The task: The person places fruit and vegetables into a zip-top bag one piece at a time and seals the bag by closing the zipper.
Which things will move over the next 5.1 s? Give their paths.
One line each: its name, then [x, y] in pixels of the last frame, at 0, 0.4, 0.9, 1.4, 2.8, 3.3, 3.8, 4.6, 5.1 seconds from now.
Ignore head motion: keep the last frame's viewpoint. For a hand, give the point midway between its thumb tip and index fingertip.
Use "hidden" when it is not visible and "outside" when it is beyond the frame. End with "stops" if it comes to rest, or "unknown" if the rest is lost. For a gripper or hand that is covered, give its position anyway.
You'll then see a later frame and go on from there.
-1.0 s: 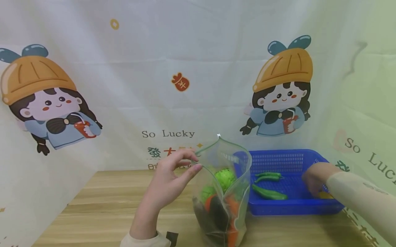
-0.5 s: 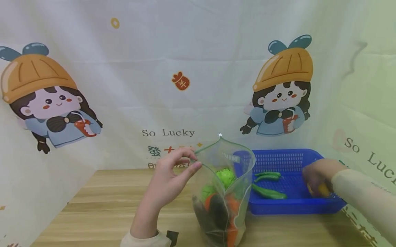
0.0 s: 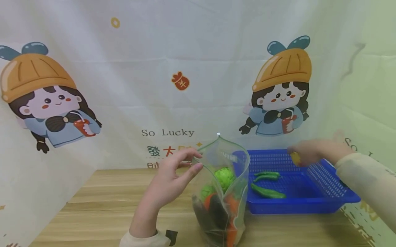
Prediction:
yellow toy fruit: hidden [261, 118] [223, 151] [208, 189] stops
green chili pepper: [267, 176] [267, 176] [267, 176] [267, 176] [261, 177] hidden hidden [241, 121] [235, 171]

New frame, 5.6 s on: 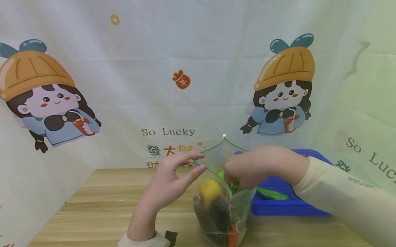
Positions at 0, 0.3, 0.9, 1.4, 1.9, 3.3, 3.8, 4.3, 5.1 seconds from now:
green chili pepper: [271, 195] [271, 195] [271, 195] [271, 195] [271, 195] hidden [270, 195] [273, 160] [263, 138]
right hand: [232, 189] [229, 189] [227, 198] [222, 198] [231, 181] unknown

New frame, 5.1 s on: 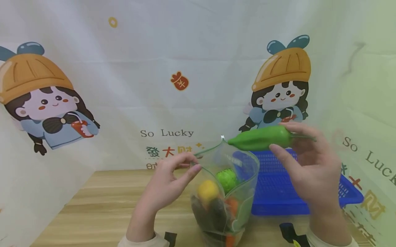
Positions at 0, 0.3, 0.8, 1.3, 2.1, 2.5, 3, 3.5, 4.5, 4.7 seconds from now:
clear zip-top bag: [223, 196] [222, 195] [222, 196] [222, 196] [221, 196] [222, 205] [223, 214] [221, 199] [216, 197] [217, 197]
yellow toy fruit: [208, 191] [208, 191] [208, 191] [208, 191] [208, 190] [205, 210] [205, 228] [211, 211] [212, 214] [213, 214]
green chili pepper: [261, 139] [245, 166] [236, 194] [233, 196] [228, 184] [224, 203] [230, 225] [232, 192] [228, 191] [221, 192]
left hand: [197, 165] [197, 165] [200, 166] [199, 165] [198, 159] [204, 160] [196, 166] [170, 154] [174, 163] [184, 166]
right hand: [269, 138] [247, 145] [224, 176] [226, 161] [213, 208] outside outside [259, 158] [238, 157] [216, 170]

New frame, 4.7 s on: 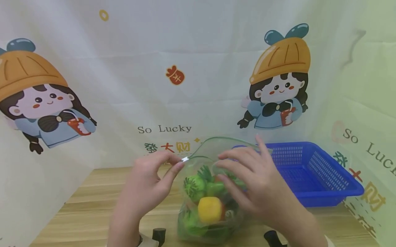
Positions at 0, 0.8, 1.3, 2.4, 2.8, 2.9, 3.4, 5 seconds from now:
clear zip-top bag: [214, 193] [215, 203] [215, 202] [217, 204] [213, 198] [211, 197] [207, 204] [206, 198]
yellow toy fruit: [210, 210] [216, 214] [215, 213] [209, 233] [203, 208] [199, 200] [200, 177] [203, 170]
green chili pepper: [218, 188] [223, 188] [225, 188] [235, 204] [224, 189] [221, 185] hidden hidden
left hand: [180, 163] [196, 179] [180, 172] [147, 164] [156, 153] [157, 150] [196, 174] [207, 209]
right hand: [212, 166] [199, 174] [216, 164] [259, 147] [241, 141] [240, 139] [209, 183] [206, 223]

